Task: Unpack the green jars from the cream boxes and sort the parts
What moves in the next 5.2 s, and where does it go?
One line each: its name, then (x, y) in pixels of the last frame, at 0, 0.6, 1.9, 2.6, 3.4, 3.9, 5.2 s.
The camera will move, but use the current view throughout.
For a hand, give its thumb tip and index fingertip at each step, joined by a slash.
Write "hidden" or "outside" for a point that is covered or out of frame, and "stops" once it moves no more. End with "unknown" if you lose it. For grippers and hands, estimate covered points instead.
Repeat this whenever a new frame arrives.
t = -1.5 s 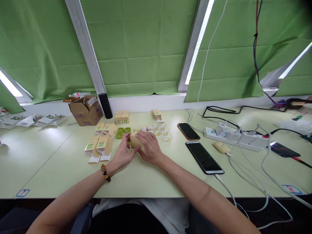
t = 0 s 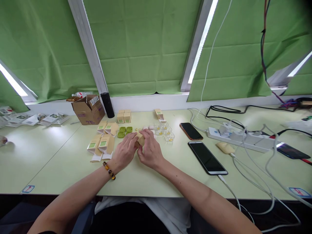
cream cardboard box: (140, 138) (139, 140) (141, 134) (145, 133) (126, 130) (127, 128) (139, 131)
green jar base: hidden hidden (135, 137) (138, 140) (142, 141) (141, 146) (142, 147)
left hand: (134, 144)/(140, 137) (136, 146)/(137, 135) (133, 142)/(135, 130) (131, 142)/(140, 132) (127, 137)/(122, 126) (121, 129)/(127, 126) (136, 143)/(131, 129)
right hand: (142, 147)/(139, 132) (147, 140)/(148, 127) (143, 142)/(142, 142) (141, 138)/(142, 139) (146, 139)/(146, 139) (142, 142)/(142, 139) (142, 135)/(142, 134)

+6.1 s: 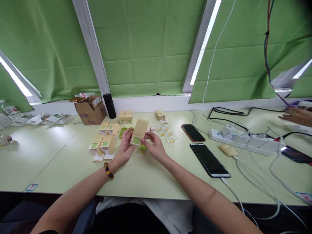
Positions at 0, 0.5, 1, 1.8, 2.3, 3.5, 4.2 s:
cream cardboard box: (139, 132) (141, 131) (142, 131) (141, 132) (142, 133) (141, 145) (136, 131)
left hand: (137, 144)/(133, 130) (136, 143)/(133, 130) (138, 147)/(134, 131) (136, 142)/(135, 132) (139, 145)/(134, 131) (130, 140)/(133, 140) (134, 139)/(130, 140)
right hand: (140, 138)/(143, 135) (142, 136)/(143, 134) (145, 134)/(144, 135) (142, 137)/(140, 135) (145, 134)/(142, 133) (143, 144)/(146, 135) (145, 137)/(144, 138)

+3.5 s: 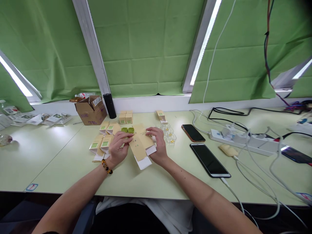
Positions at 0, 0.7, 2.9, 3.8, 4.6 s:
cream cardboard box: (141, 145) (137, 131) (152, 113) (154, 115) (154, 115)
green jar base: (144, 147) (144, 147) (144, 147) (144, 147) (140, 142)
left hand: (130, 140)/(133, 140) (134, 139)/(130, 140) (156, 118)/(154, 117) (147, 117)/(147, 111) (131, 145)/(137, 136)
right hand: (144, 144)/(146, 135) (145, 137)/(144, 138) (144, 141)/(144, 148) (153, 133)/(151, 137) (140, 146)/(140, 139)

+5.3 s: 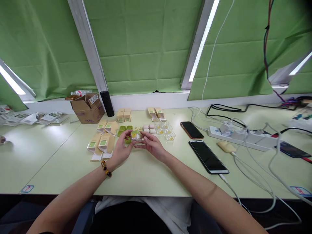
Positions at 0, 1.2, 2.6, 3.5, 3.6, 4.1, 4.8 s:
green jar base: (135, 135) (140, 135) (132, 141) (126, 135) stops
clear plastic jar cover: (137, 137) (137, 136) (136, 141) (149, 125) (155, 122) (162, 132) (161, 137)
pale pink rounded insert: (137, 137) (138, 136) (135, 141) (130, 135) stops
left hand: (135, 140)/(132, 131) (137, 140)/(139, 140) (133, 136)/(132, 140) (127, 133)/(126, 135) stops
right hand: (144, 137)/(139, 132) (141, 137)/(142, 130) (133, 147)/(135, 136) (149, 131)/(151, 125) (154, 126)/(155, 126) (161, 135)/(161, 137) (161, 134)/(161, 133)

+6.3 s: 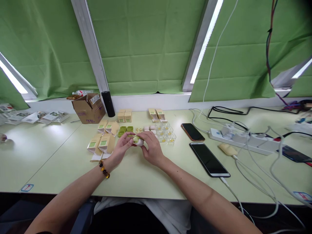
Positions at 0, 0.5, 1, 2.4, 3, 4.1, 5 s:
pale pink rounded insert: (140, 142) (140, 144) (138, 141) (136, 141) hidden (140, 138) (153, 128)
left hand: (134, 139)/(135, 134) (137, 146)/(131, 135) (135, 140)/(134, 136) (134, 143)/(137, 136) (133, 142)/(137, 137) (137, 142)/(135, 134) (132, 138)/(130, 130)
right hand: (143, 144)/(136, 135) (144, 143)/(142, 133) (139, 143)/(135, 137) (139, 142)/(135, 138) (138, 142)/(135, 139) (141, 139)/(139, 134) (156, 126)/(154, 123)

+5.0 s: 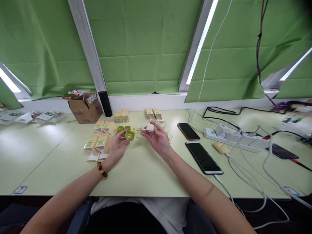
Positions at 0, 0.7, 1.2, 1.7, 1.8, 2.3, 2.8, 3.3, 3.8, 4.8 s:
green jar base: (130, 135) (129, 135) (129, 134) (129, 134) (129, 134) (129, 134) (129, 135) (131, 137) (132, 138) (136, 140)
pale pink rounded insert: (150, 128) (144, 132) (142, 135) (144, 136) (144, 136) (144, 137) (144, 137) hidden hidden hidden
right hand: (153, 126)/(151, 123) (147, 137)/(143, 128) (150, 141)/(139, 130) (150, 139)/(143, 129) (149, 139)/(145, 131) (147, 138)/(145, 135) (147, 138)/(145, 130) (138, 146)/(136, 133) (136, 144)/(133, 135) (135, 145)/(134, 134)

